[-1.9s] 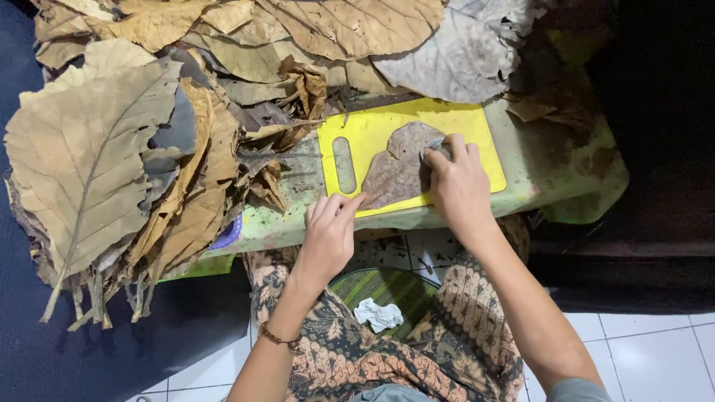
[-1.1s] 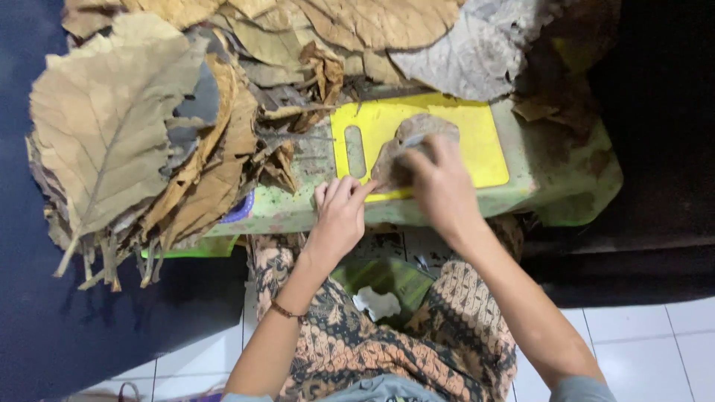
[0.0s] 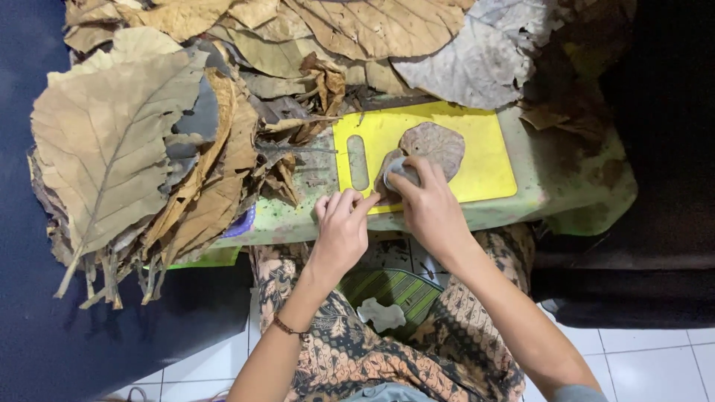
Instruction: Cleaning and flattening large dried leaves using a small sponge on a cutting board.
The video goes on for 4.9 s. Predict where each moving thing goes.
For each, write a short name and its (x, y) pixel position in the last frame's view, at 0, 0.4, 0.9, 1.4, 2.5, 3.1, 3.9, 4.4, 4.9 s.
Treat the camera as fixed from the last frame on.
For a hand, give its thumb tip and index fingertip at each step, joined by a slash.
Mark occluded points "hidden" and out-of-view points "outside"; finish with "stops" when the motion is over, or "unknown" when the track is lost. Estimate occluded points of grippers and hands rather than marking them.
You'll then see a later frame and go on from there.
small brown dried leaf: (425, 154) (407, 167) (406, 170) (414, 160) (412, 163) (407, 156) (411, 164) (423, 159) (400, 159)
small grey sponge: (397, 171) (412, 143) (408, 127) (414, 156) (441, 151) (412, 161) (453, 139) (540, 152) (423, 192)
right hand: (406, 187)/(387, 178) (416, 162)/(403, 157) (416, 141)/(402, 133) (425, 176)/(405, 170) (446, 167)/(430, 155) (423, 184)/(401, 180) (460, 157)/(446, 143) (542, 169)/(528, 151) (434, 213)/(412, 196)

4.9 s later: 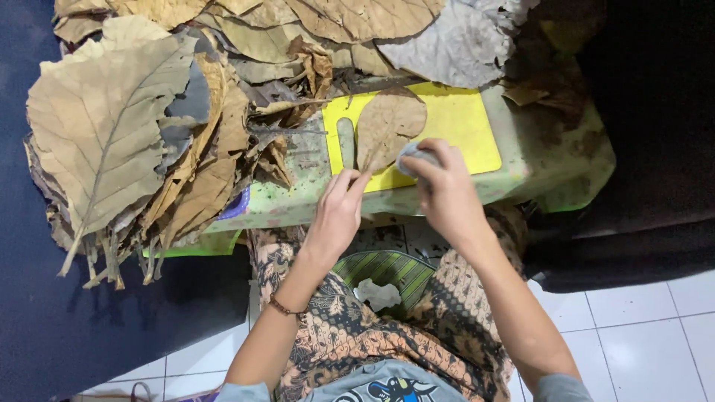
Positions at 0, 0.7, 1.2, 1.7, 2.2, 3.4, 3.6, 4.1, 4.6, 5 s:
small brown dried leaf: (389, 127) (398, 122) (401, 126) (401, 125) (394, 130) (412, 135) (411, 131) (420, 130) (417, 135) (416, 133)
small grey sponge: (412, 159) (394, 143) (382, 166) (398, 147) (406, 135) (373, 163) (372, 159) (378, 121) (382, 163) (386, 144)
right hand: (424, 180)/(401, 163) (405, 162)/(389, 150) (394, 184)/(376, 172) (409, 165)/(393, 153) (423, 156)/(400, 144) (389, 178)/(368, 175) (383, 171)/(368, 166) (385, 133)/(371, 130) (395, 182)/(377, 172) (396, 163)/(380, 154)

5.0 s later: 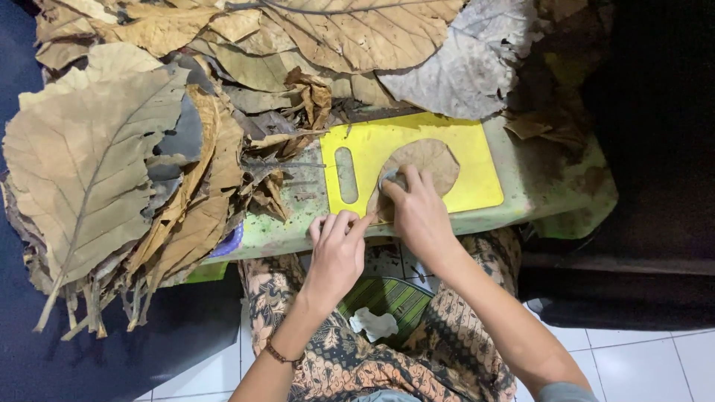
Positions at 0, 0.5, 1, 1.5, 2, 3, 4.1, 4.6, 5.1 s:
small brown dried leaf: (422, 170) (403, 181) (419, 178) (404, 191) (404, 193) (407, 186) (413, 184) (431, 203) (415, 181)
small grey sponge: (391, 178) (398, 145) (386, 199) (414, 151) (413, 159) (428, 144) (472, 151) (485, 154) (478, 154)
left hand: (360, 229)/(373, 218) (360, 229)/(374, 218) (358, 234)/(371, 222) (360, 230)/(372, 221) (360, 232)/(372, 224) (359, 230)/(371, 220) (354, 224)/(362, 204) (361, 235)/(378, 233) (364, 244)/(379, 224)
right hand: (401, 197)/(384, 188) (403, 158)/(388, 154) (394, 211)/(374, 209) (421, 164)/(407, 160) (418, 177)/(402, 169) (440, 157)/(420, 148) (475, 164)/(461, 150) (485, 168)/(473, 153) (477, 170)/(465, 156)

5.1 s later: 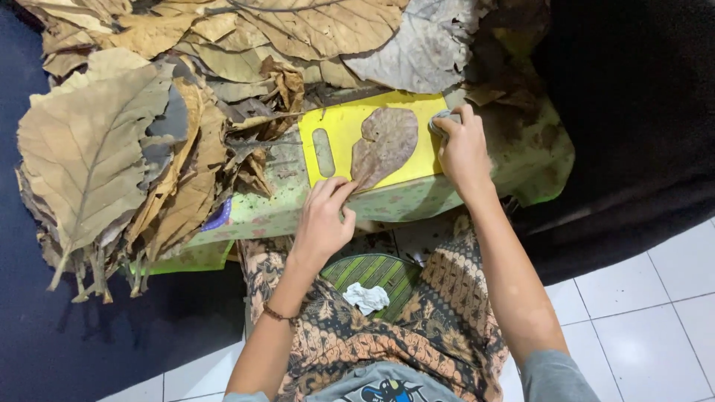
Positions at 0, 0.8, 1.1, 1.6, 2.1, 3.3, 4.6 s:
small grey sponge: (442, 122) (368, 173) (373, 160) (377, 149) (371, 177) (379, 165) (397, 130)
right hand: (444, 137)/(432, 125) (376, 190)/(362, 180) (382, 176)/(368, 165) (380, 165)/(368, 154) (383, 195)/(366, 182) (392, 182)/(373, 169) (404, 143)/(387, 137)

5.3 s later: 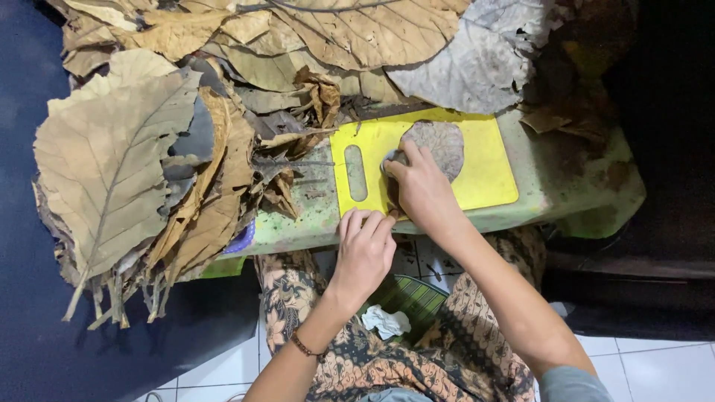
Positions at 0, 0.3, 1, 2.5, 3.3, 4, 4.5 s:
small brown dried leaf: (431, 154) (438, 157) (441, 157) (414, 174) (413, 165) (391, 207) (201, 318)
small grey sponge: (392, 162) (395, 159) (399, 159) (419, 134) (427, 117) (479, 146) (485, 145)
left hand: (387, 230)/(395, 219) (390, 231)/(399, 219) (390, 231)/(398, 220) (389, 229)/(398, 213) (388, 218)/(396, 203) (346, 229)/(353, 221) (181, 310)/(187, 318)
right hand: (404, 176)/(386, 167) (405, 174)/(386, 165) (409, 175)/(393, 169) (425, 148)/(410, 142) (437, 131)/(421, 123) (485, 159)/(472, 145) (490, 161)/(480, 145)

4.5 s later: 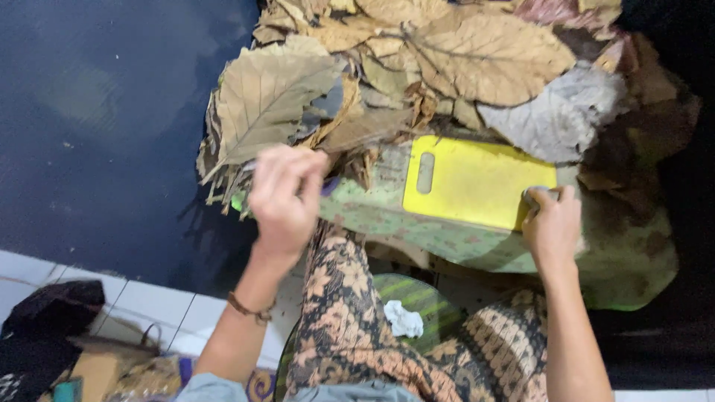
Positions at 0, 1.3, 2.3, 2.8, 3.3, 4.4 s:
small brown dried leaf: (366, 130) hidden (246, 90) stops
small grey sponge: (535, 197) (524, 195) (524, 202) (529, 208) (543, 229) (463, 199)
large tan leaf with dark veins: (492, 58) (492, 58) (488, 66) (515, 39) (570, 129) (483, 169)
left hand: (323, 156)/(328, 160) (248, 114)/(272, 98) (404, 55)/(409, 52) (429, 27)/(430, 20) (431, 146)/(436, 138) (409, 201)/(416, 197)
right hand: (535, 212)/(531, 195) (522, 211)/(515, 190) (513, 214)/(516, 196) (520, 219)/(521, 201) (534, 250)/(532, 227) (461, 223)/(454, 193)

